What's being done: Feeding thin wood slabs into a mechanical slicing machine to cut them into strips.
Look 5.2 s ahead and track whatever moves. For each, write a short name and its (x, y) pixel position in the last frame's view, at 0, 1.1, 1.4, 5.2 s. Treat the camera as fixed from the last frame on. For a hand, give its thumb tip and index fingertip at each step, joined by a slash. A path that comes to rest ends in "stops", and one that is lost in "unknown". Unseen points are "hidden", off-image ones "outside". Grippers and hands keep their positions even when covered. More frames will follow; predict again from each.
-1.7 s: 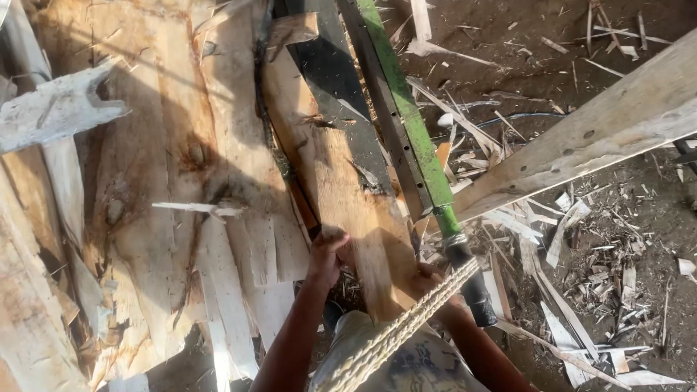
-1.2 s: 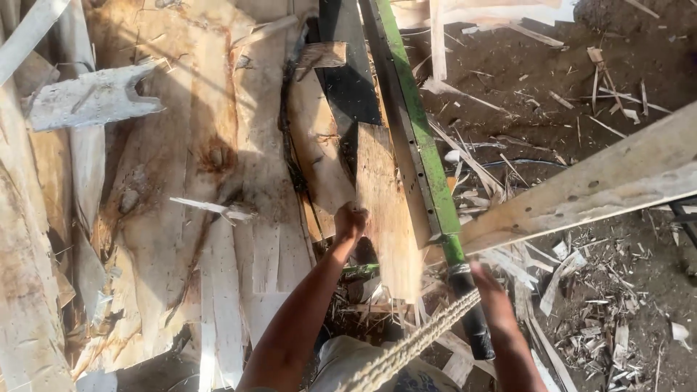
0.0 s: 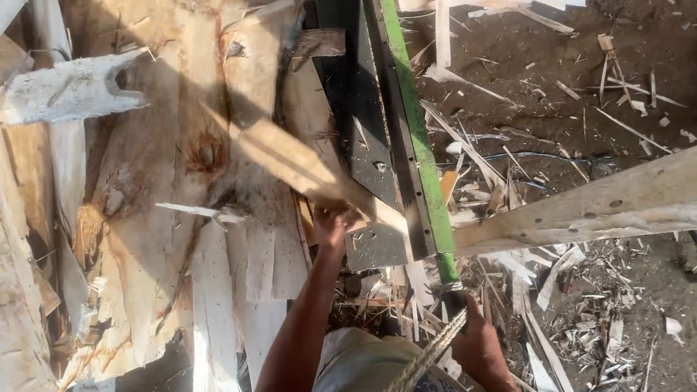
green cutter blade lever with black handle: (425, 163) (408, 158) (413, 163) (433, 147)
short tan wood slab: (319, 180) (333, 180) (316, 194) hidden
narrow pointed wood slab with knot hole: (136, 196) (136, 196) (136, 196) (199, 190)
left hand: (334, 201)/(343, 202) (353, 187)/(353, 186) (331, 194)/(337, 186) (225, 260)/(199, 255)
right hand: (441, 321)/(458, 298) (437, 307)/(440, 291) (441, 320)/(445, 299) (468, 307)/(473, 284)

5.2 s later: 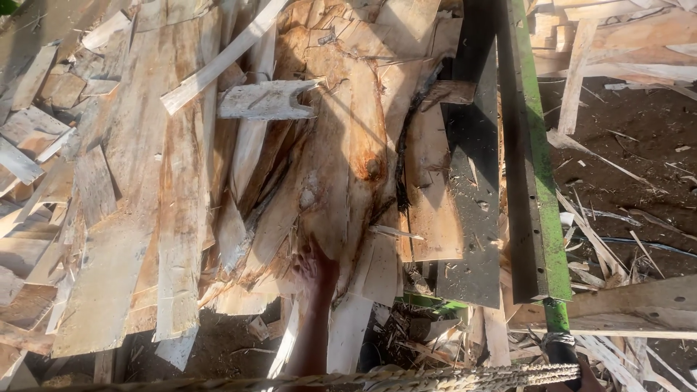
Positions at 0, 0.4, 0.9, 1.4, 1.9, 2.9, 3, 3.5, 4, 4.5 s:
green cutter blade lever with black handle: (541, 201) (544, 210) (535, 202) (533, 195) (533, 204) (511, 202) (514, 201) (528, 199) (530, 197) (521, 199)
narrow pointed wood slab with knot hole: (326, 196) (337, 194) (429, 183) (464, 201) (468, 202) (424, 223) (428, 218) (430, 188) (462, 219) (472, 220)
left hand: (328, 258)/(309, 249) (331, 261)/(324, 259) (418, 259)/(422, 257) (465, 257)/(459, 262) (470, 249)/(466, 256) (425, 285)/(397, 263) (445, 297)/(415, 258) (416, 270)/(411, 250) (447, 268)/(436, 242) (459, 262)/(449, 236)
right hand: (560, 384)/(570, 361) (556, 385)/(570, 366) (545, 384)/(551, 365) (539, 375)/(552, 349) (552, 382)/(550, 346) (514, 377)/(536, 358) (516, 377)/(541, 358) (529, 369)/(545, 354) (532, 370)/(545, 353) (526, 376)/(542, 350)

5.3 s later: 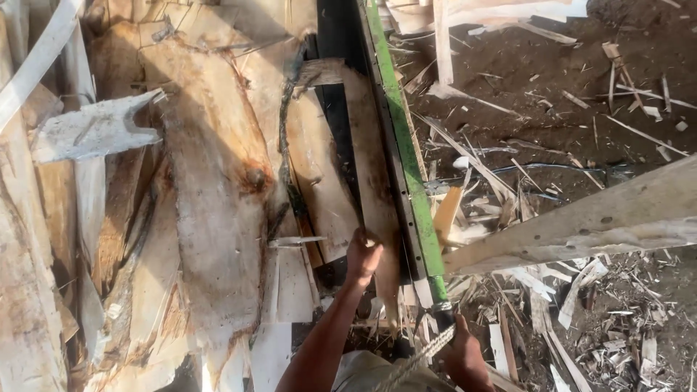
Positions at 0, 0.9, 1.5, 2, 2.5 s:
green cutter blade lever with black handle: (413, 180) (419, 179) (420, 166) (413, 187) (421, 190)
narrow pointed wood slab with knot hole: (377, 194) (246, 198) (279, 222) (253, 193) (299, 253)
left hand: (376, 244)/(364, 223) (307, 212)/(307, 205) (340, 214)/(338, 213) (337, 223)/(334, 221) (255, 286)/(256, 289)
right hand: (453, 341)/(453, 314) (447, 337)/(457, 310) (469, 324)/(467, 308) (450, 343)/(452, 322) (451, 346)/(468, 311)

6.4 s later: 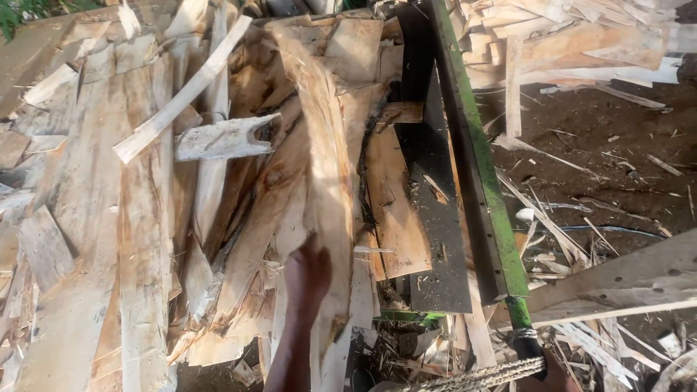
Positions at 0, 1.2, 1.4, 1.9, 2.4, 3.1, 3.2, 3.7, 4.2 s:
green cutter blade lever with black handle: hidden (491, 197) (490, 192) (494, 184) (487, 194) (485, 193) (476, 213) (476, 203) (492, 198)
long wide wood slab with orange knot: (329, 196) (403, 217) (404, 217) (414, 215) (407, 206) (409, 196) (411, 204) (408, 211) (412, 215)
left hand: (320, 255)/(322, 245) (388, 330)/(375, 325) (398, 323)/(396, 320) (409, 327)/(398, 308) (408, 305)/(399, 290) (409, 295)/(403, 288) (408, 292)/(402, 283) (398, 301)/(392, 292) (464, 332)/(435, 287)

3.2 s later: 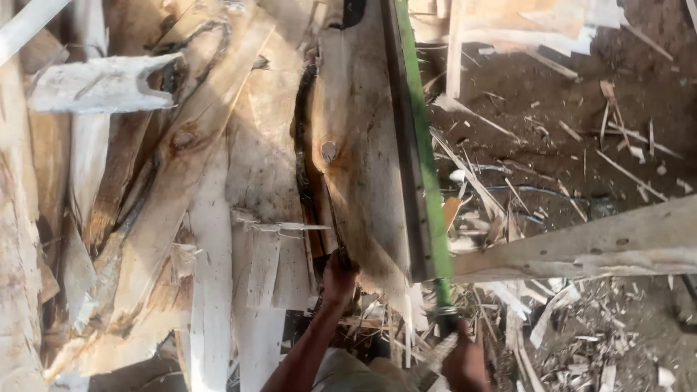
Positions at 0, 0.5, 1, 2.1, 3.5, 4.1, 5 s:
green cutter blade lever with black handle: (429, 180) (431, 170) (451, 168) (444, 180) (443, 159) (436, 160) (443, 166)
long wide wood slab with orange knot: (365, 169) (359, 175) (364, 181) (365, 140) (368, 192) (369, 164) (369, 160)
left hand: (356, 261)/(350, 252) (345, 270)/(338, 261) (410, 302)/(384, 259) (349, 235)/(346, 218) (345, 242)/(330, 224) (347, 221)/(335, 198) (349, 218)/(334, 196)
right hand: (451, 326)/(448, 315) (451, 337)/(458, 313) (466, 335)/(468, 313) (449, 345)/(451, 312) (453, 329)/(461, 299) (450, 332)/(461, 301) (460, 334)/(466, 304)

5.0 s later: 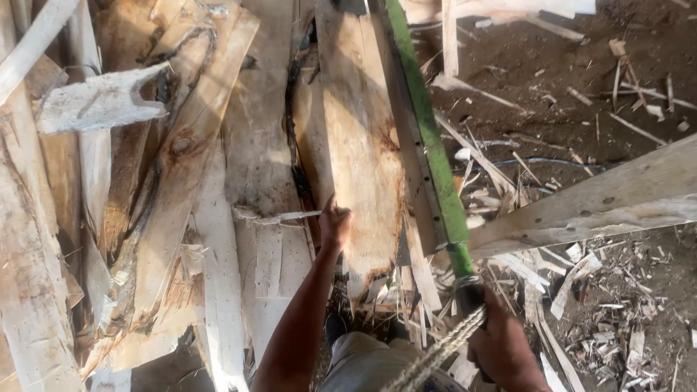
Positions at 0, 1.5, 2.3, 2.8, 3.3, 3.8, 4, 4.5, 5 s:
green cutter blade lever with black handle: (437, 152) (437, 160) (438, 139) (415, 170) (426, 161) (425, 158) (430, 157) (427, 158) (438, 142)
long wide wood slab with orange knot: (365, 152) (217, 176) (204, 205) (191, 208) (273, 144) (200, 258) (214, 262) stops
left hand: (349, 213)/(333, 192) (299, 203)/(302, 197) (286, 222)/(276, 215) (279, 217)/(273, 215) (294, 220)/(288, 211) (267, 248)/(268, 237) (268, 249)/(281, 248) (277, 264)/(293, 257) (262, 288)/(266, 282)
right hand: (465, 322)/(470, 292) (454, 317)/(464, 294) (483, 301)/(473, 279) (441, 316)/(445, 296) (449, 321)/(455, 299) (453, 324)/(456, 296) (460, 323)/(461, 300) (455, 318)/(465, 301) (456, 311)/(466, 288)

